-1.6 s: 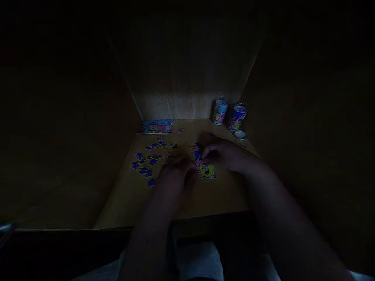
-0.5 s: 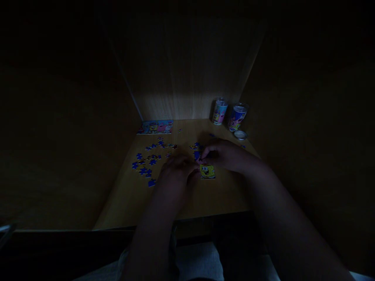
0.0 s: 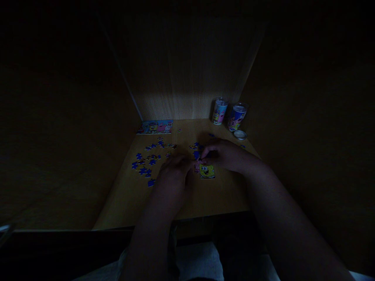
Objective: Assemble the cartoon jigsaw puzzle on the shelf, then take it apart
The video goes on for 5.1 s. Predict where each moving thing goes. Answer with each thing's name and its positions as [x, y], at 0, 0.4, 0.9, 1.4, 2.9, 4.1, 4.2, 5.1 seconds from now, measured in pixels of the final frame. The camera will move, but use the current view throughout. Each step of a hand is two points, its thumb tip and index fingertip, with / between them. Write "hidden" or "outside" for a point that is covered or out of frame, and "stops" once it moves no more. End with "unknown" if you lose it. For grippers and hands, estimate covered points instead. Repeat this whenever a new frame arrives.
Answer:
pink and yellow puzzle piece: hidden hidden hidden hidden hidden [184, 165] [184, 165] [192, 167]
left hand: [189, 170]/[198, 167] [196, 172]/[199, 168] [195, 172]/[200, 168] [189, 165]/[196, 163] [187, 165]/[189, 170] [173, 164]/[177, 167] [173, 164]/[177, 167] [186, 171]/[191, 170]
right hand: [200, 164]/[201, 162] [200, 163]/[201, 162] [200, 164]/[201, 162] [198, 163]/[198, 159] [210, 139]/[212, 140] [194, 162]/[188, 163] [210, 157]/[204, 155] [213, 174]/[198, 173]

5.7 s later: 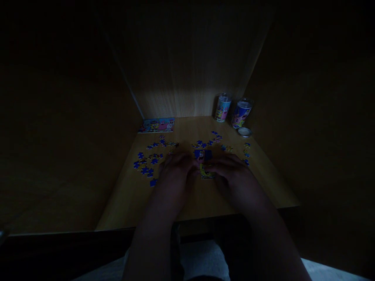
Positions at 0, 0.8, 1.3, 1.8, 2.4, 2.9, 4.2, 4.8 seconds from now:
left hand: [195, 171]/[200, 169] [171, 167]/[182, 159] [152, 163]/[158, 158] [170, 166]/[177, 163] [185, 172]/[189, 170] [176, 167]/[180, 167] [223, 182]/[224, 183] [162, 160]/[157, 149]
right hand: [217, 173]/[201, 172] [217, 173]/[202, 171] [218, 171]/[204, 163] [217, 171]/[205, 167] stops

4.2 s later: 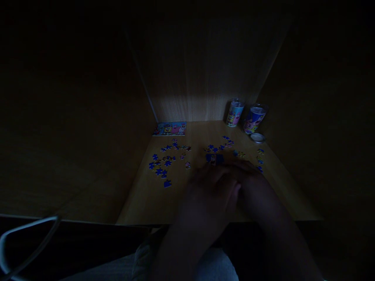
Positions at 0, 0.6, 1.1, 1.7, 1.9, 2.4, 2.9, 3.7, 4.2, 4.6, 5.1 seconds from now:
pink patterned puzzle piece: [183, 156] [183, 156] [186, 158] [191, 162] stops
left hand: [237, 187]/[238, 188] [175, 161]/[170, 150] [185, 163]/[189, 156] [176, 170]/[180, 168] [182, 181]/[190, 184] [195, 176]/[202, 173] [198, 179]/[208, 182] [200, 182]/[205, 184] [203, 182]/[208, 182] [207, 179]/[213, 179] [208, 183]/[215, 185]

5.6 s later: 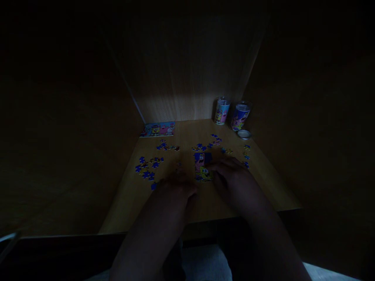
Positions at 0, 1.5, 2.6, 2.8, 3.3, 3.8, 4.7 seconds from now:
left hand: [194, 196]/[203, 197] [260, 252]/[254, 229] [253, 243]/[246, 221] [250, 243]/[243, 221] [186, 208]/[193, 208] [145, 184]/[154, 181] [177, 183]/[186, 185]

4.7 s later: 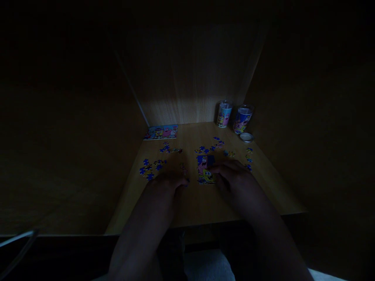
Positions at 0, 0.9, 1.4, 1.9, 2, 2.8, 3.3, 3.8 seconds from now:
pink patterned puzzle piece: [183, 165] [175, 161] stops
blue puzzle piece: [187, 181] [188, 170] [189, 164] [191, 163] [186, 161] stops
left hand: [180, 185]/[189, 187] [172, 182]/[176, 170] [188, 180]/[191, 170] [187, 169]/[189, 166] [180, 167]/[183, 164] [186, 169]/[190, 165] [193, 170]/[196, 164] [206, 178]/[209, 175]
right hand: [218, 176]/[208, 175] [218, 176]/[208, 175] [219, 177]/[208, 175] [227, 176]/[213, 173] [237, 175]/[224, 169] [264, 165]/[260, 166] [252, 166]/[249, 160] [236, 169]/[230, 156]

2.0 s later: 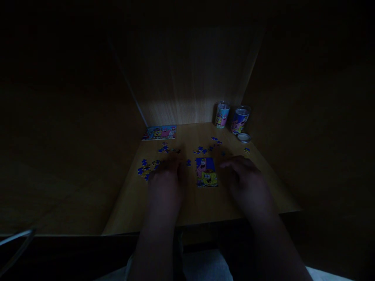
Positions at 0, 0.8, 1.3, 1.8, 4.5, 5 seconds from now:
left hand: [178, 167]/[182, 164] [184, 169]/[188, 165] [192, 170]/[194, 164] [204, 178]/[206, 175] unknown
right hand: [235, 175]/[221, 169] [260, 165]/[257, 166] [249, 166]/[246, 160] [234, 169]/[228, 156] [229, 168]/[232, 159] [230, 168]/[230, 159]

